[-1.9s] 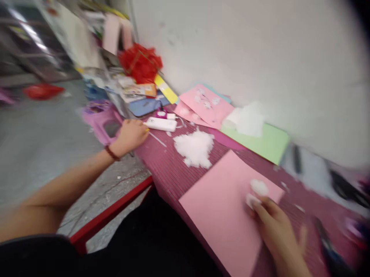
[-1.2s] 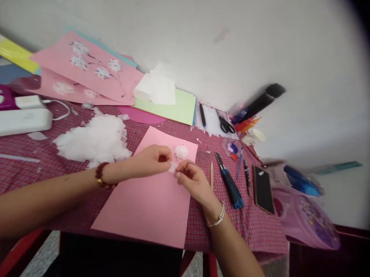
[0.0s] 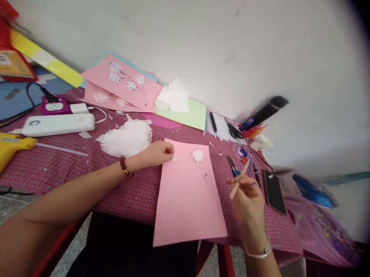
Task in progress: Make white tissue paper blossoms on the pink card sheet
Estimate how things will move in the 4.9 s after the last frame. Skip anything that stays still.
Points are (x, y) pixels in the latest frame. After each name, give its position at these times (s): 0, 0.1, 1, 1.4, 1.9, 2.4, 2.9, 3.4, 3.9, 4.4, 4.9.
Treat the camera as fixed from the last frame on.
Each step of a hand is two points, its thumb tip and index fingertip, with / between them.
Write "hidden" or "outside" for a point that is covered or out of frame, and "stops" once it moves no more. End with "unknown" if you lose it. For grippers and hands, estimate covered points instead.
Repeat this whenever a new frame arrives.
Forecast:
flat wooden stick: (240, 178) (241, 176) (245, 163) (225, 157) (221, 157) (220, 158) (223, 158) (219, 158) (217, 153) (210, 153) (202, 145)
small white tissue piece: (175, 157) (174, 155) (174, 144) (175, 144) (174, 146) (173, 145) (173, 146) (173, 145) (178, 150) (181, 153) (181, 153)
left hand: (171, 154)/(170, 157) (171, 154)/(170, 157) (172, 145)/(170, 148) (172, 144)/(170, 148) (172, 147)/(168, 148) (171, 147)/(168, 148) (170, 147)/(168, 149) (171, 147)/(168, 149) (177, 149)/(176, 152) (175, 152)/(175, 156) (178, 153)/(178, 157)
right hand: (233, 185)/(240, 184) (233, 183)/(240, 184) (228, 162)/(224, 164) (214, 154)/(211, 160) (210, 156)/(207, 161) (209, 157)/(206, 162) (211, 157)/(209, 160) (209, 157)/(206, 161) (211, 152)/(206, 153) (203, 151)/(198, 151) (196, 146)/(192, 148)

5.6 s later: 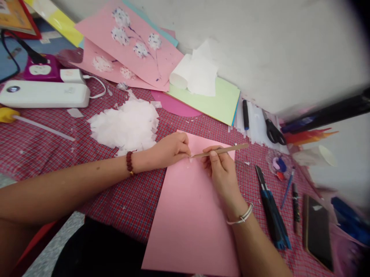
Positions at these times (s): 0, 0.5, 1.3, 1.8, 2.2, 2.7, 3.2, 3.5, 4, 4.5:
flat wooden stick: (220, 151) (219, 150) (223, 152) (241, 154) (237, 160) (239, 160) (237, 161) (241, 161) (237, 161) (237, 161)
small white tissue piece: hidden hidden hidden hidden hidden hidden hidden hidden (158, 106) (163, 94)
left hand: (189, 155)/(189, 159) (187, 152)/(185, 159) (186, 152)/(188, 156) (176, 143)/(191, 141) (150, 102)/(151, 102) (151, 97)/(151, 96) (160, 102)/(157, 102) (154, 97)/(155, 95) (156, 106)/(158, 103) (159, 100)/(159, 100)
right hand: (211, 150)/(205, 153) (210, 150)/(204, 153) (214, 150)/(207, 153) (230, 153)/(224, 153) (229, 158)/(222, 157) (229, 159)/(221, 158) (230, 159)/(221, 159) (232, 160)/(222, 159) (229, 159)/(220, 160) (228, 158)/(219, 159)

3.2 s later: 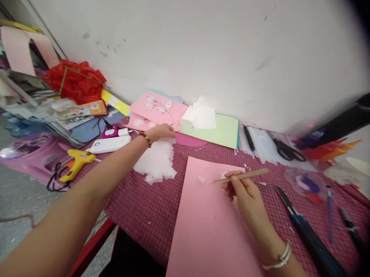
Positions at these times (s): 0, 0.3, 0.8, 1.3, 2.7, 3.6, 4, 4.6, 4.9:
flat wooden stick: (240, 177) (242, 176) (240, 177) (240, 177) (259, 177) (236, 179) (233, 178) (230, 178) (229, 178)
small white tissue piece: hidden hidden (174, 141) (176, 133) (217, 179) (209, 181) (208, 181) (203, 177) (202, 178)
left hand: (174, 139)/(172, 139) (170, 137)/(171, 135) (172, 142)/(173, 140) (173, 138)/(173, 138) (213, 177)/(213, 182) (205, 177)/(207, 182) (205, 177)/(206, 182) (201, 167)/(205, 171) (201, 169)/(204, 174)
right hand: (232, 175)/(227, 177) (233, 175)/(227, 177) (231, 175)/(226, 178) (231, 175)/(225, 177) (244, 176)/(238, 178) (226, 177)/(221, 178) (223, 177)/(219, 178) (221, 177)/(217, 177) (219, 176)/(216, 177)

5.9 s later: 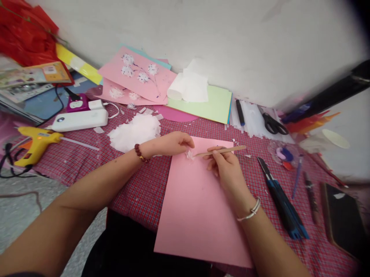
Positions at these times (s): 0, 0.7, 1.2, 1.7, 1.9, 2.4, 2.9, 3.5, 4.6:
small white tissue piece: (160, 117) (158, 116) (166, 109) (178, 140) (177, 144) (180, 143) (177, 143) stops
left hand: (183, 147)/(194, 149) (158, 119)/(156, 116) (165, 116)/(163, 113) (177, 147)/(186, 134) (176, 150)/(178, 146) (177, 146)/(181, 143) (174, 141)/(181, 132) (175, 143)/(177, 146) (173, 140)/(178, 132)
right hand: (212, 149)/(208, 151) (217, 151)/(212, 153) (217, 152)/(212, 153) (211, 154)/(206, 154) (210, 153)/(206, 152) (214, 154)/(208, 153) (206, 157)/(200, 155) (205, 155)/(200, 154) (210, 153)/(204, 152)

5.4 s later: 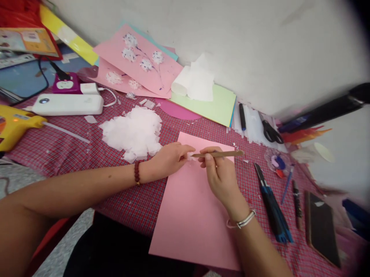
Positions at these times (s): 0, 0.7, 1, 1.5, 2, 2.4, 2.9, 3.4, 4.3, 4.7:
flat wooden stick: (217, 155) (210, 154) (210, 154) (216, 154) (219, 154) (221, 156) (229, 157) (224, 154) (200, 151) (201, 148)
small white tissue piece: hidden hidden hidden (147, 104) (147, 104) (150, 100) (200, 134) (192, 139) (187, 137) (187, 134)
left hand: (187, 157)/(194, 153) (184, 154)/(193, 150) (184, 152)/(192, 147) (184, 151)/(191, 147) (151, 95)/(149, 99) (146, 103)/(145, 102) (197, 133)/(194, 136) (191, 140)/(190, 135) (186, 139)/(184, 138) (185, 136)/(184, 136)
right hand: (207, 155)/(200, 155) (200, 155)/(195, 158) (201, 155)/(196, 158) (210, 153)/(203, 153) (211, 154)/(204, 153) (214, 156)/(207, 154) (222, 156)/(215, 159) (215, 153)/(209, 154) (198, 162)/(198, 162) (201, 158)/(200, 161)

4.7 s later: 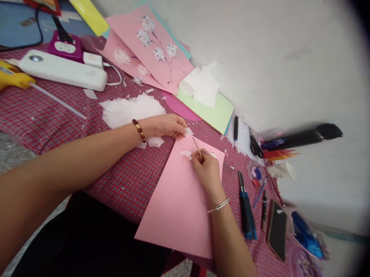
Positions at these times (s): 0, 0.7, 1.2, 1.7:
flat wooden stick: (198, 148) (195, 149) (246, 159) (227, 162)
small white tissue piece: (189, 132) (188, 134) (200, 157) (192, 160)
left hand: (186, 134)/(185, 133) (186, 136)/(185, 134) (195, 151)/(192, 156) (191, 154)/(184, 157)
right hand: (196, 157)/(194, 160) (193, 156)/(191, 157) (235, 160)/(226, 162) (221, 157)/(211, 158)

